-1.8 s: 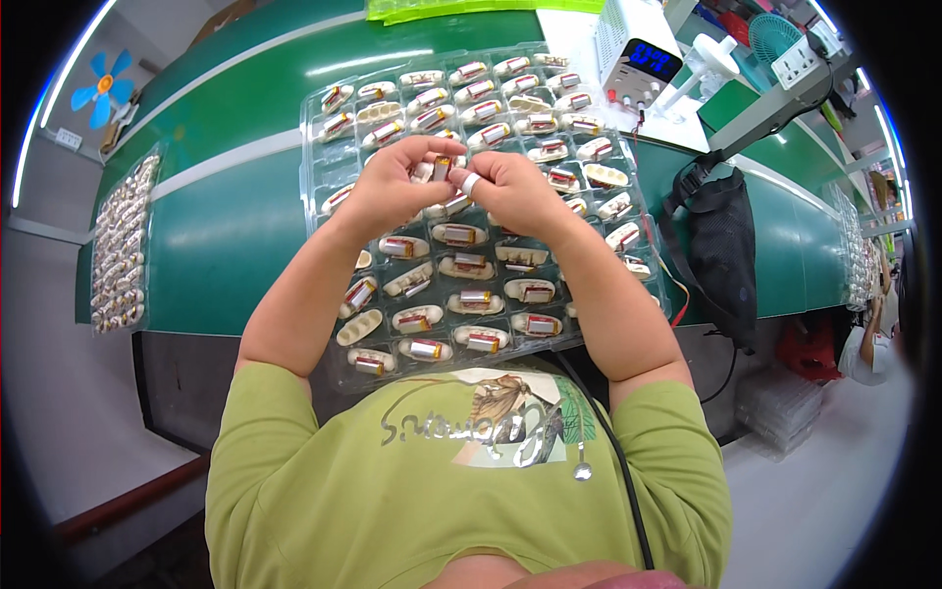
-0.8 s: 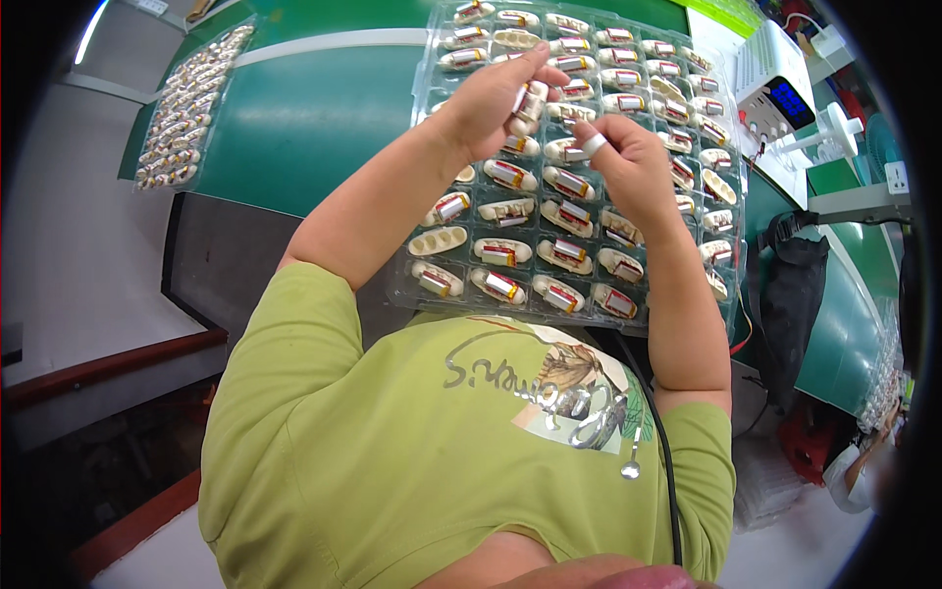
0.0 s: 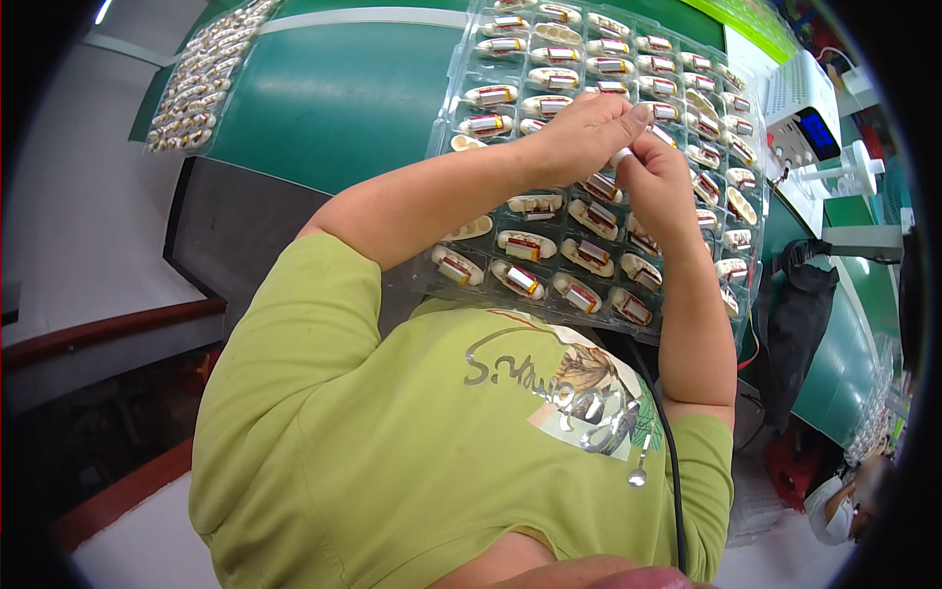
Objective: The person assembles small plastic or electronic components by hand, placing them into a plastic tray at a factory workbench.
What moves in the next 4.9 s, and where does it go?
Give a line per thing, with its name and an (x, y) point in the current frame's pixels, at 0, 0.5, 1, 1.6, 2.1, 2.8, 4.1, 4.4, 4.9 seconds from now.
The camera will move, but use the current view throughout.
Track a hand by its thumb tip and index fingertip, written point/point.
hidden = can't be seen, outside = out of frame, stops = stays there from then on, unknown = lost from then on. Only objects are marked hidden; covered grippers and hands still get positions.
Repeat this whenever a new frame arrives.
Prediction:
cream oval battery module: (597, 103) (620, 105) (611, 111) (574, 128) (511, 61) (500, 65) stops
cream oval battery module: (489, 96) (494, 91) (544, 108) hidden hidden (577, 138) (592, 126) (591, 128) (596, 117)
cream oval battery module: (486, 125) (486, 125) (486, 125) (486, 125) (486, 125) (486, 125) (486, 125) (486, 125) (487, 103)
black test cable with plug: hidden (642, 120) (629, 122) hidden hidden hidden hidden hidden (616, 130)
left hand: (644, 118)/(640, 129) (486, 97)/(483, 85) (548, 99)/(576, 76) (578, 139)/(589, 110) (511, 75)/(510, 52) (595, 90)/(616, 120) (589, 90)/(582, 90) (509, 84)/(499, 78) (486, 115)/(477, 107)
right hand: (614, 141)/(605, 152) (636, 127)/(645, 119) (637, 119)/(629, 135) (614, 145)/(607, 150) (622, 130)/(626, 159) (588, 145)/(594, 165) (605, 144)/(605, 159) (609, 137)/(610, 155) (609, 141)/(616, 134)

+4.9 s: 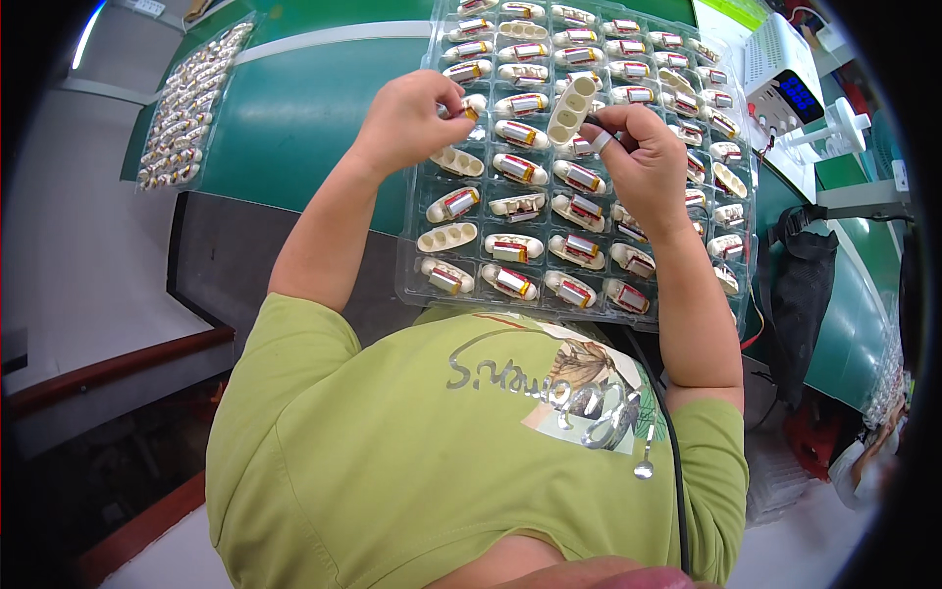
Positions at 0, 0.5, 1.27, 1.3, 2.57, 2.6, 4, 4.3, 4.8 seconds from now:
cream oval battery module: (571, 109) (575, 114) (477, 79) (475, 83) (465, 101) stops
cream oval battery module: (464, 107) (533, 125) hidden hidden (597, 120) (590, 113) (560, 127) (490, 72) (473, 102)
cream oval battery module: (456, 161) (456, 161) (456, 161) (456, 161) (456, 161) (456, 161) hidden hidden (474, 134)
black test cable with plug: (593, 119) (588, 126) hidden hidden hidden hidden hidden hidden (573, 131)
left hand: (463, 120)/(453, 112) (557, 135)/(582, 94) (466, 94)/(461, 76) (463, 99)/(458, 81) (606, 133)/(591, 102) (602, 133)/(587, 94) (566, 154)/(572, 123) (502, 99)/(504, 69) (508, 95)/(522, 104)
right hand: (588, 132)/(594, 124) (593, 127)/(587, 138) (610, 116)/(605, 134) (608, 118)/(604, 135) (577, 149)/(572, 153) (582, 144)/(575, 149) (571, 144)/(566, 149) (615, 126)/(603, 136) (576, 134)/(578, 151)

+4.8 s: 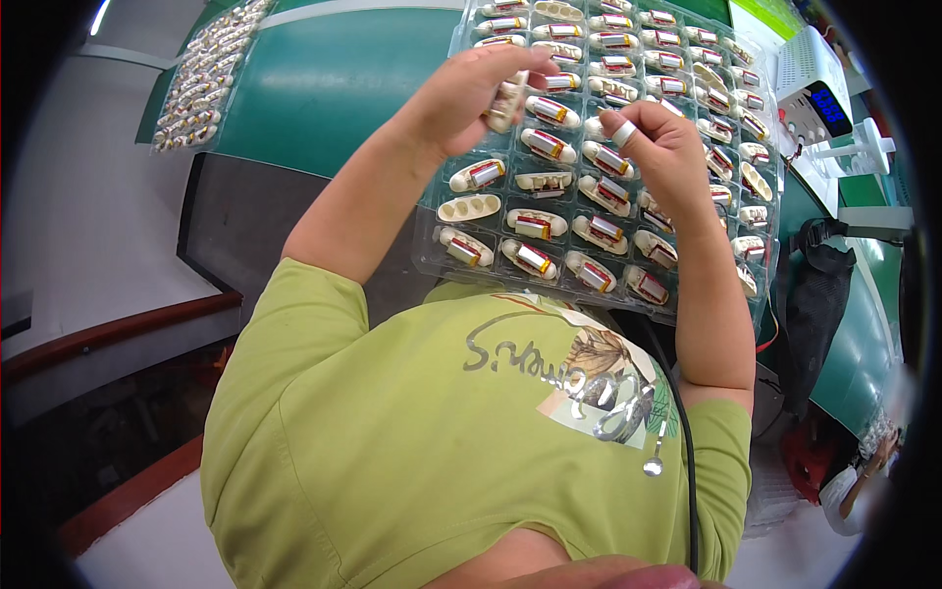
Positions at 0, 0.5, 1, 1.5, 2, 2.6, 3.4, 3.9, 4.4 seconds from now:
cream oval battery module: (504, 73) (484, 104) stops
cream oval battery module: (505, 103) (569, 123) (598, 106) (594, 112) (594, 109) (656, 72) (622, 176) (578, 204) (475, 98)
cream oval battery module: (477, 175) (477, 175) (477, 175) (477, 175) (477, 175) (477, 175) (491, 183) (549, 197) hidden
black test cable with plug: (605, 112) (615, 106) (626, 101) (631, 102) (611, 112) (677, 86) (640, 190) hidden hidden
left hand: (540, 70)/(554, 81) (573, 58)/(603, 88) (585, 79)/(610, 88) (592, 89)/(606, 109) (582, 83)/(606, 105) (509, 151)/(492, 134) (505, 145)/(533, 128) (576, 223)/(605, 187) (483, 123)/(476, 98)
right hand: (608, 115)/(608, 133) (597, 121)/(596, 137) (635, 100)/(613, 109) (643, 97)/(627, 110) (619, 113)/(608, 128) (686, 82)/(668, 96) (640, 200)/(642, 203) (592, 213)/(582, 225) (658, 213)/(647, 238)

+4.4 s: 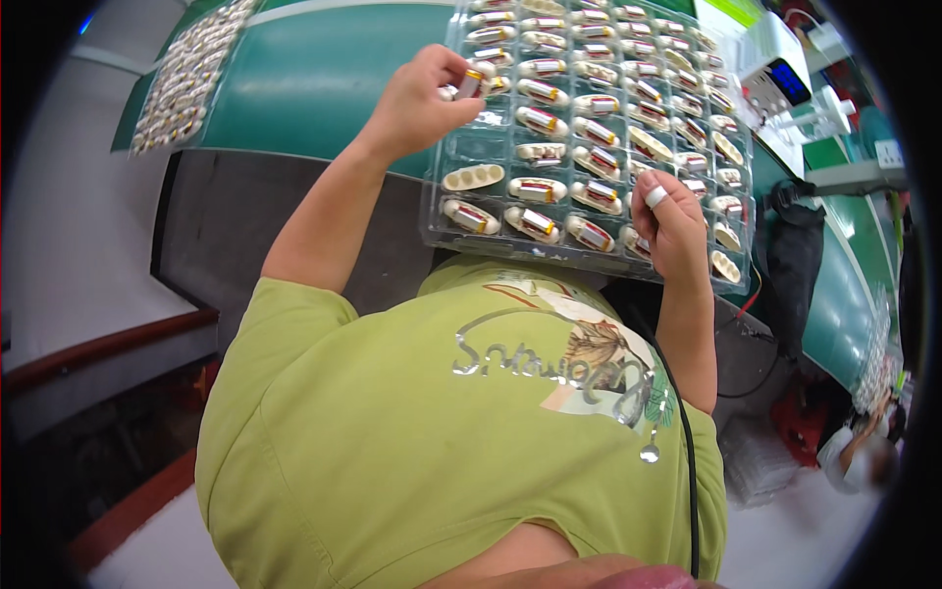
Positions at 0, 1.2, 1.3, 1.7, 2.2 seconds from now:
cream oval battery module: (473, 81) (480, 109) stops
cream oval battery module: (473, 177) (473, 177) (473, 177) (487, 177) (496, 142)
left hand: (479, 104)/(471, 83) (616, 141)/(594, 160) (617, 154)/(593, 148) (475, 182)/(479, 162) (484, 121)/(524, 112)
right hand: (643, 176)/(635, 199) (557, 195)/(550, 198) (566, 196)/(557, 204) (608, 176)/(613, 162) (611, 166)/(600, 181)

